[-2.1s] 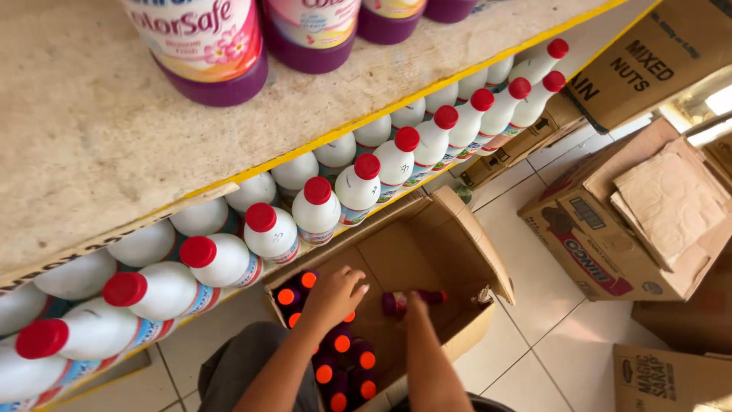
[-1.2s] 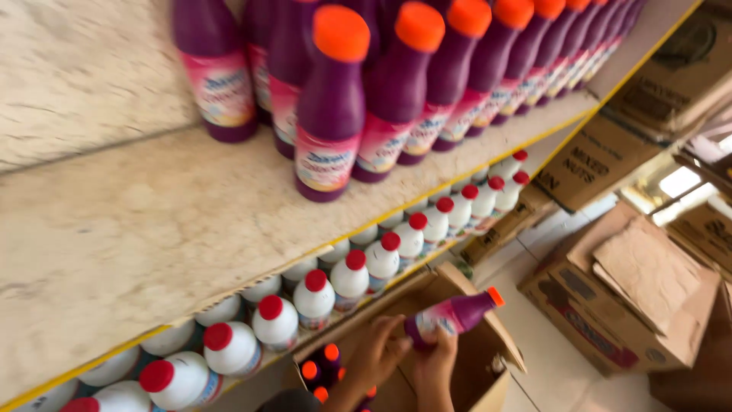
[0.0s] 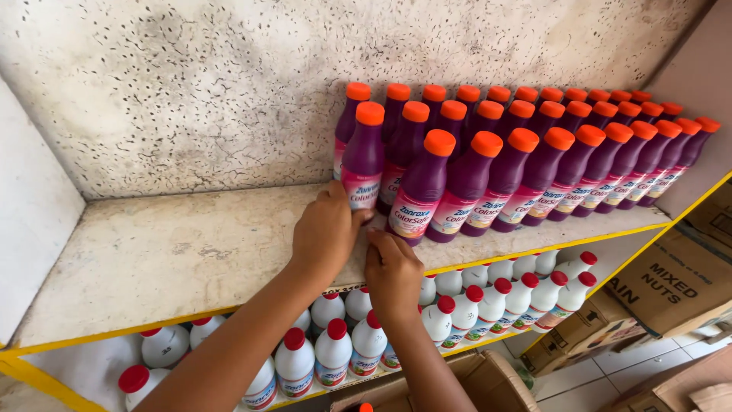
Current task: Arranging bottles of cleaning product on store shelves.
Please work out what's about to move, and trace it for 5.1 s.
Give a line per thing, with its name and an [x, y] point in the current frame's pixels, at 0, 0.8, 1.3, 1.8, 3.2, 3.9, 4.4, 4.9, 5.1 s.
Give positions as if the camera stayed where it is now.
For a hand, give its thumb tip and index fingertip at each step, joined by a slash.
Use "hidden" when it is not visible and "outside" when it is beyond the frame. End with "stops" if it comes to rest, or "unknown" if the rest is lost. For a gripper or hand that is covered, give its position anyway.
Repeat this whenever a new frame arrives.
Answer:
purple bottle with orange cap: [363, 160] [357, 181] [357, 181] [357, 181] [346, 153] [334, 158] [330, 162] hidden hidden
purple bottle with orange cap: hidden hidden outside outside [336, 190] [296, 196] [275, 209] [276, 349] [276, 349]
left hand: [370, 213]/[339, 200] [420, 388]/[416, 368] outside outside [389, 233]/[324, 180] [384, 236]/[317, 185] [376, 239]/[307, 186] [343, 274]/[312, 234] [374, 398]/[360, 378]
right hand: [375, 241]/[373, 230] [447, 355]/[438, 375] outside outside [348, 114]/[363, 105] [339, 120]/[340, 90] [332, 134]/[336, 128] outside outside

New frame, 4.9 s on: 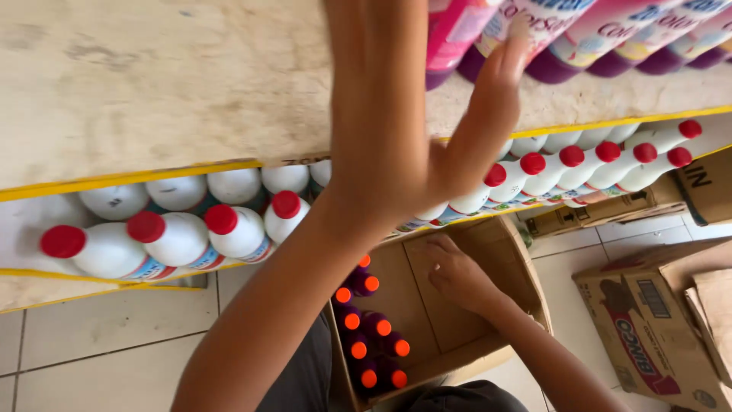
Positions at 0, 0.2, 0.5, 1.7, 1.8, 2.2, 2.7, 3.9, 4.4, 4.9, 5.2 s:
purple bottle with orange cap: hidden hidden hidden hidden hidden hidden hidden [527, 402] hidden outside hidden
left hand: [510, 74]/outside [464, 257]/[471, 244] [412, 266]/[431, 250] outside outside outside [556, 307]/[511, 243] [428, 385]/[419, 299] unknown
right hand: [422, 269]/[420, 255] [391, 300]/[386, 278] [383, 333]/[367, 306] unknown

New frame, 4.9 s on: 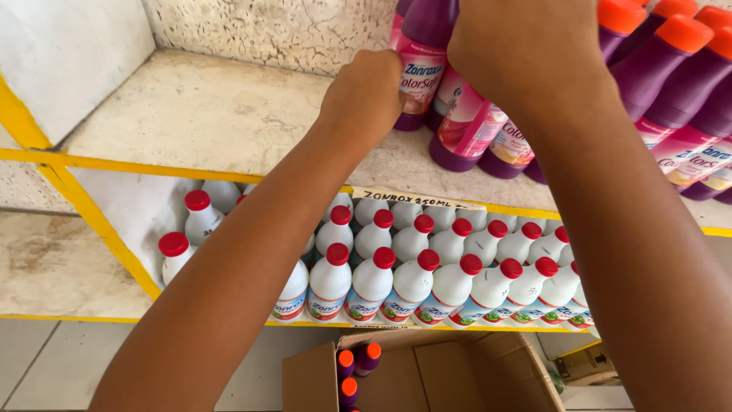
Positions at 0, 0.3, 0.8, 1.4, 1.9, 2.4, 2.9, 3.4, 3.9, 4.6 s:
purple bottle with orange cap: [422, 63] [408, 95] [407, 63] [406, 19] stops
purple bottle with orange cap: hidden hidden outside outside [479, 90] [447, 75] [442, 61] [456, 55] [442, 86] [426, 123]
purple bottle with orange cap: [368, 357] [368, 357] [368, 357] [368, 357] [368, 357] [368, 357] [368, 357] [368, 357] [368, 357] [368, 372]
left hand: [414, 103]/[392, 80] [416, 106]/[396, 72] [364, 406]/[361, 399] outside/[394, 374] [463, 201]/[421, 86] [450, 161]/[407, 85] [429, 160]/[371, 72] [430, 157]/[378, 82] [423, 159]/[374, 105] outside

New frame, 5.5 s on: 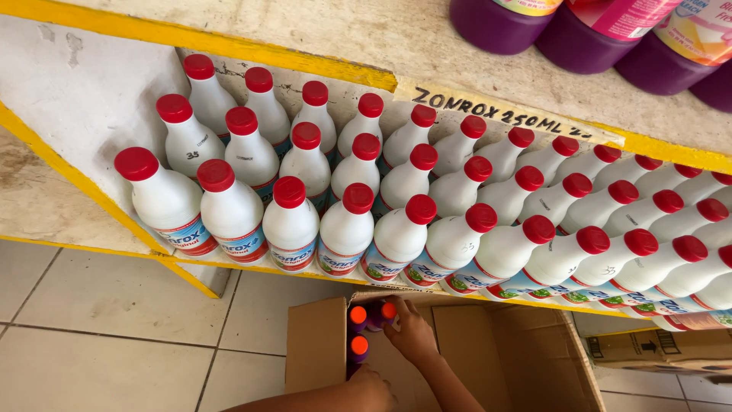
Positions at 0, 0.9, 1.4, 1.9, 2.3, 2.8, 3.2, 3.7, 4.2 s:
purple bottle with orange cap: [382, 314] [379, 314] [379, 316] [381, 316] [381, 323] [461, 310] hidden outside outside
left hand: [379, 407]/[378, 405] [357, 393]/[362, 380] [359, 386]/[361, 379] [359, 389]/[364, 378] [361, 390]/[364, 385] [435, 366]/[448, 357] unknown
right hand: [383, 327]/[391, 299] [381, 324]/[388, 301] [381, 325]/[387, 301] [385, 326]/[390, 304] [380, 332]/[390, 308] [473, 329]/[483, 278] unknown

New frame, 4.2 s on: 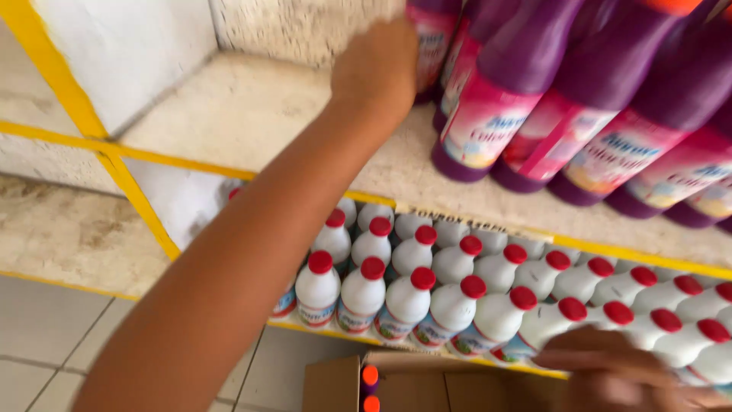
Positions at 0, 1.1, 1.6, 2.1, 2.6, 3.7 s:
purple bottle with orange cap: [432, 46] [414, 73] stops
purple bottle with orange cap: [371, 405] [424, 362] [421, 81] [444, 86] hidden outside
purple bottle with orange cap: hidden outside outside outside outside [500, 68]
left hand: [411, 63]/[402, 45] outside/[390, 353] [427, 171]/[385, 107] [432, 117]/[404, 109] [396, 248]/[384, 235] [465, 160]/[447, 61]
right hand: outside/[510, 408] [450, 342]/[461, 317] outside [520, 280]/[527, 270] outside outside

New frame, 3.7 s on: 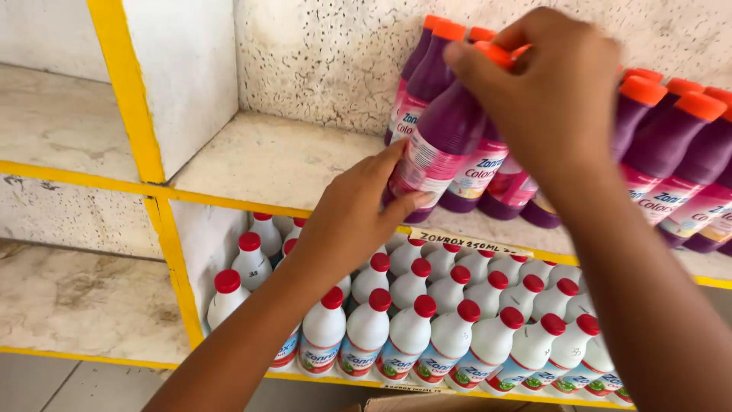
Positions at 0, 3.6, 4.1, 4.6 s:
right hand: [462, 50]/[502, 60] outside outside outside

